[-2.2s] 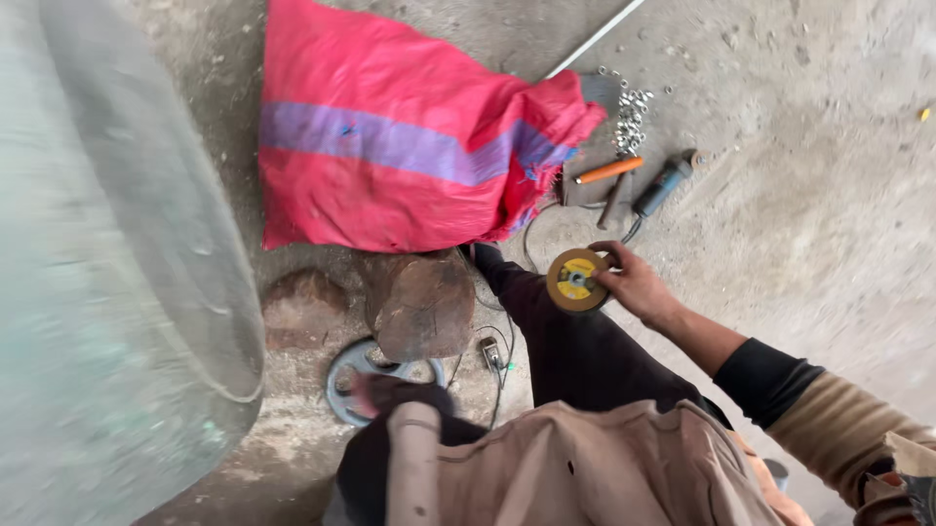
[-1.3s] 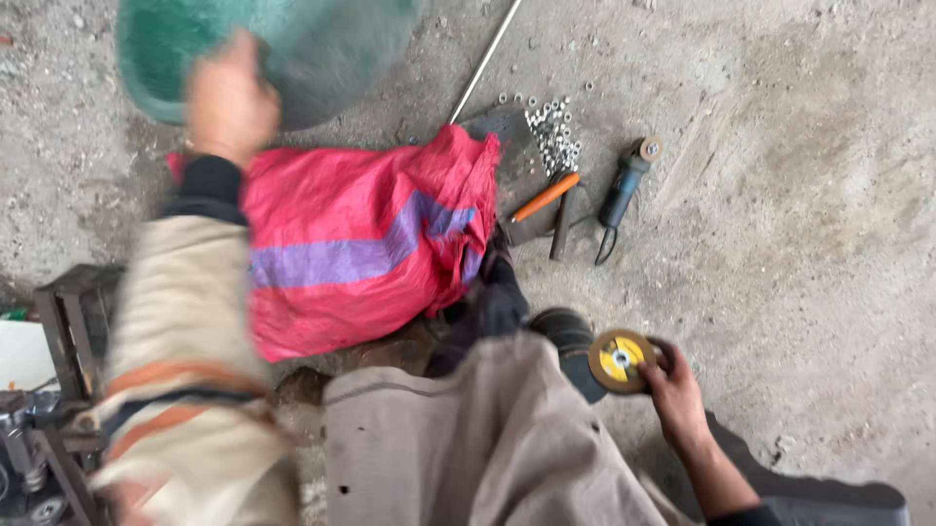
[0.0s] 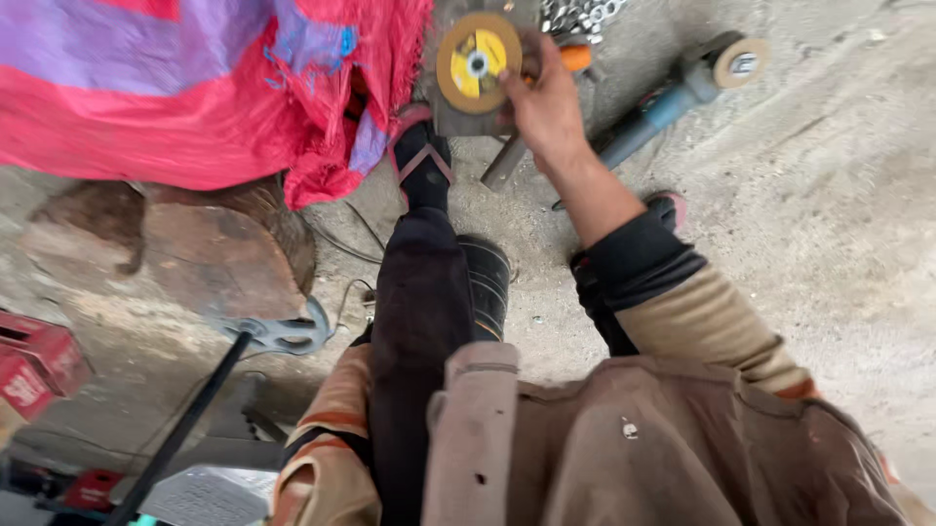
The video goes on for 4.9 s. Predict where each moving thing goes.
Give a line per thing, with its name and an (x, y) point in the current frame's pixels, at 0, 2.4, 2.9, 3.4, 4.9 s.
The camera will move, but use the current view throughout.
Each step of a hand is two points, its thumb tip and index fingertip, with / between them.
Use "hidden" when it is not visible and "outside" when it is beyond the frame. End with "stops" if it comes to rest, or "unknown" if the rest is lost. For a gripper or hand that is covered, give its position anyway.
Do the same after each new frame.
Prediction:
yellow-labelled cutting discs: (478, 63) (558, 21) stops
jagged brown block: (85, 234) hidden (111, 229) (237, 279) (543, 224)

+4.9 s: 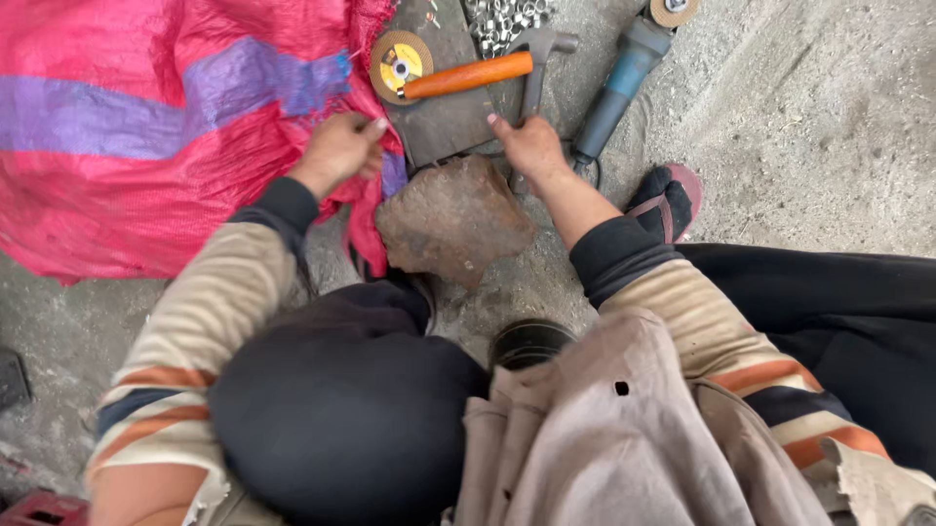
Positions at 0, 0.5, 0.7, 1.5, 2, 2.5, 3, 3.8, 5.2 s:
yellow-labelled cutting discs: (399, 67) (433, 85) (426, 94) (193, 380) hidden hidden hidden hidden (202, 342)
jagged brown block: (455, 219) (455, 219) (455, 219) (455, 219) (455, 219) (455, 213) (456, 220) (476, 219) (497, 197)
orange wooden handle: (467, 76) (493, 69) (529, 93) (532, 175) (580, 166) (602, 162) (637, 170) (678, 174) (678, 174)
blue angle grinder: (626, 77) (626, 77) (626, 77) (626, 77) (626, 77) (626, 77) (626, 77) (722, 87) (760, 89)
left hand: (384, 127)/(370, 150) (441, 97)/(426, 104) (424, 100)/(416, 105) (169, 330)/(107, 346) (453, 162)/(406, 142) (376, 190)/(380, 217) (383, 189)/(399, 210) (391, 174)/(391, 192) (439, 165)/(383, 161)
right hand: (494, 119)/(522, 132) (512, 57)/(527, 70) (543, 66)/(552, 71) (552, 111)/(554, 120) (559, 149)/(571, 149) (579, 167)/(602, 148) (577, 162)/(607, 141) (738, 57)/(700, 64) (579, 136)/(545, 141)

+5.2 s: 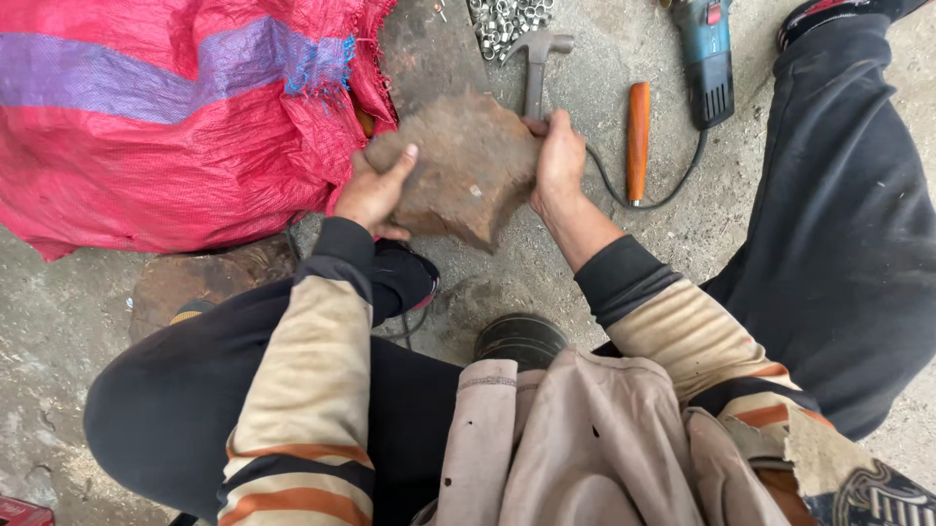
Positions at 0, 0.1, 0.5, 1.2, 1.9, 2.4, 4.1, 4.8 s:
jagged brown block: (461, 168) (457, 143) (429, 79) (434, 54) stops
orange wooden handle: (638, 142) (638, 142) (638, 142) (638, 142) (638, 142) hidden outside outside
claw hammer: (535, 80) (535, 80) (535, 80) (535, 80) (584, 115) (785, 125) (602, 90) (602, 90)
pink sack with purple stripe: (168, 110) (168, 110) (168, 110) (142, 67) (154, 111) (223, 119) outside outside
left hand: (414, 147)/(365, 148) (407, 127)/(362, 127) (398, 93)/(353, 102) (376, 43)/outside (348, 93)/(354, 85) (347, 92)/(326, 60) outside outside
right hand: (558, 114)/(526, 122) (561, 88)/(527, 96) (542, 17)/(508, 28) (549, 110)/(555, 118) (577, 110)/(602, 104) (847, 56)/(857, 63) outside outside

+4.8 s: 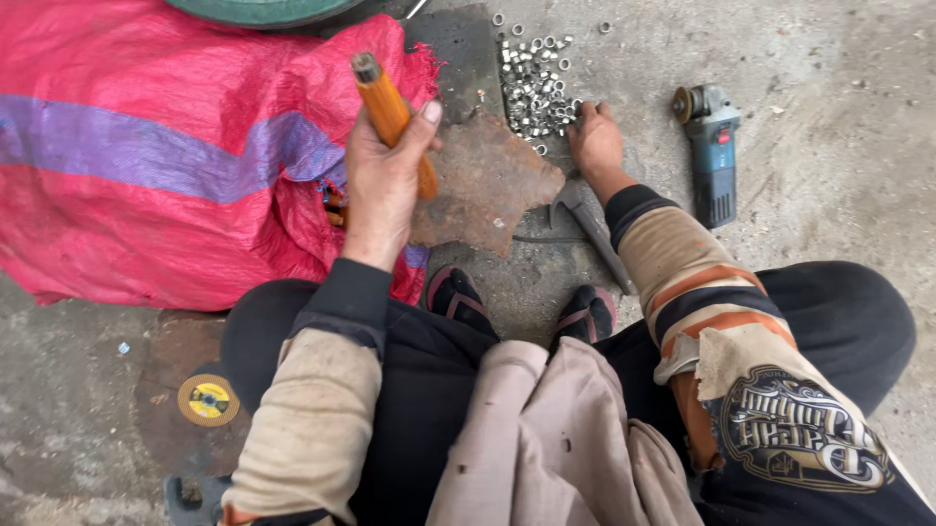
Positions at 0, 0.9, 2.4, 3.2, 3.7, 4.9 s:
claw hammer: (597, 234) (597, 234) (597, 234) (597, 234) (597, 234) (698, 135)
orange wooden handle: hidden hidden (219, 153) (515, 133) (522, 154) (535, 116)
small metal ferrule ring: hidden hidden hidden (585, 138) (545, 161) (547, 101)
left hand: (437, 112)/(419, 111) outside (241, 205)/(233, 158) (532, 158)/(516, 135) (536, 170)/(526, 143) (561, 134)/(547, 121)
right hand: (570, 130)/(581, 116) (581, 171)/(588, 170) (753, 139)/(752, 134) (582, 173)/(590, 137) (546, 177)/(546, 150) (684, 164)/(693, 183)

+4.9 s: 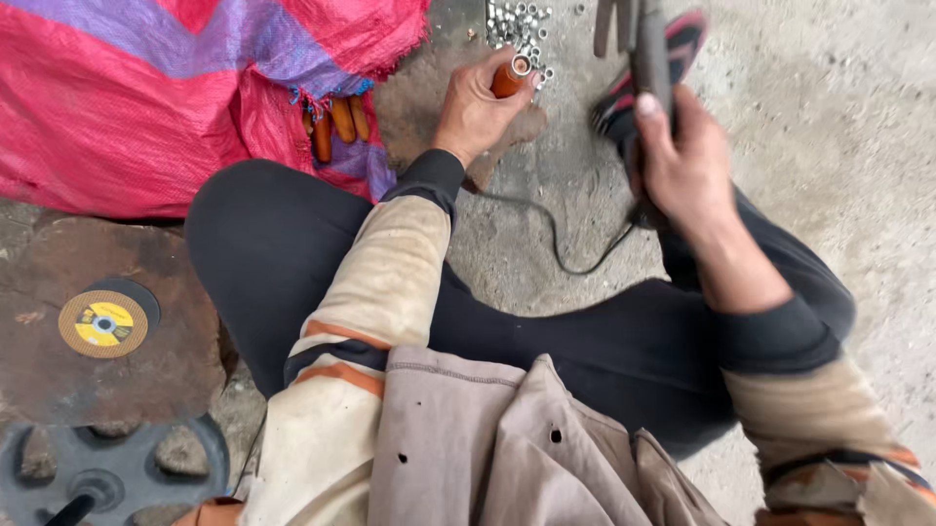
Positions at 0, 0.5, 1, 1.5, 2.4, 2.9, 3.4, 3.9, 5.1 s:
claw hammer: (651, 80) (572, 108) (596, 105) (615, 115) (677, 103) (638, 118) (572, 116) (607, 161) (627, 139)
orange wooden handle: (509, 77) (490, 94) (497, 88) (495, 82) (516, 105) (493, 65) (506, 84) (523, 108) hidden
small metal ferrule ring: (521, 64) (514, 66) (507, 68) (500, 70) (525, 19) (495, 55) (511, 36) (533, 9) hidden
left hand: (532, 95)/(519, 86) (519, 97)/(519, 71) (521, 97)/(521, 81) (509, 90)/(509, 71) (551, 54)/(534, 44) (529, 70)/(509, 78) (522, 104)/(520, 62) (516, 48)/(537, 51) (483, 34)/(473, 34)
right hand: (637, 114)/(642, 138) (585, 147)/(619, 157) (593, 154)/(633, 165) (594, 152)/(632, 152) (656, 115)/(646, 166) (608, 147)/(619, 182) (560, 153)/(602, 156) (593, 149)/(582, 189) (615, 145)/(596, 183)

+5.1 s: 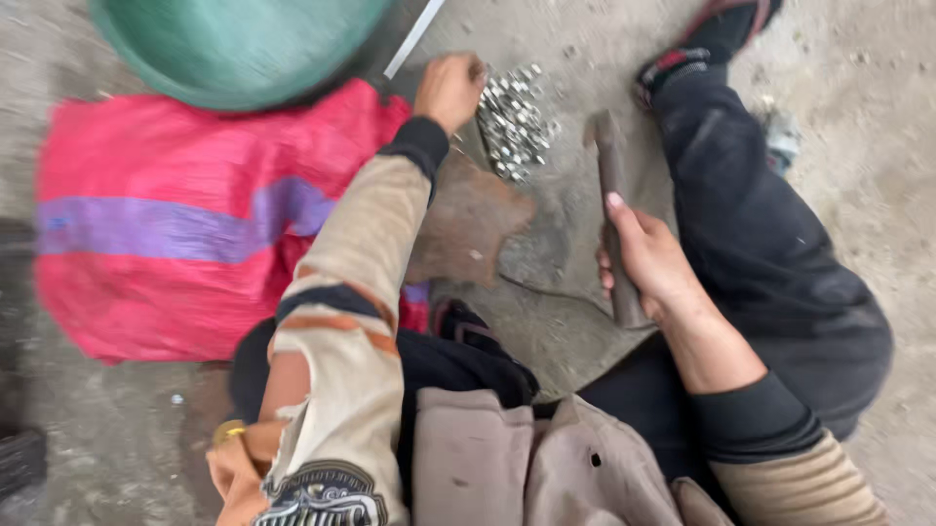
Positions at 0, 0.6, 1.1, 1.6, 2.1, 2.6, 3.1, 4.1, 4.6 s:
claw hammer: (616, 212) (605, 215) (607, 243) (599, 232) (626, 208) (668, 189) (649, 191) (605, 195) (570, 199)
orange wooden handle: hidden hidden hidden hidden (541, 177) (638, 182) (616, 189) (565, 247) (540, 241)
small metal ferrule ring: hidden hidden hidden hidden hidden hidden (556, 127) (533, 234) (519, 208)
left hand: (481, 96)/(474, 96) (488, 116)/(490, 106) (377, 252)/(370, 251) (386, 238)/(375, 236) (527, 229)/(522, 152) (517, 154)/(531, 148) (554, 142)/(556, 117) (540, 250)/(529, 226) (555, 263)/(552, 217)
right hand: (614, 210)/(605, 251) (602, 201)/(598, 235) (594, 234)/(604, 260) (586, 220)/(594, 247) (619, 203)/(589, 190) (619, 192)/(639, 187) (600, 207)/(614, 207) (562, 283)/(589, 251) (534, 283)/(552, 224)

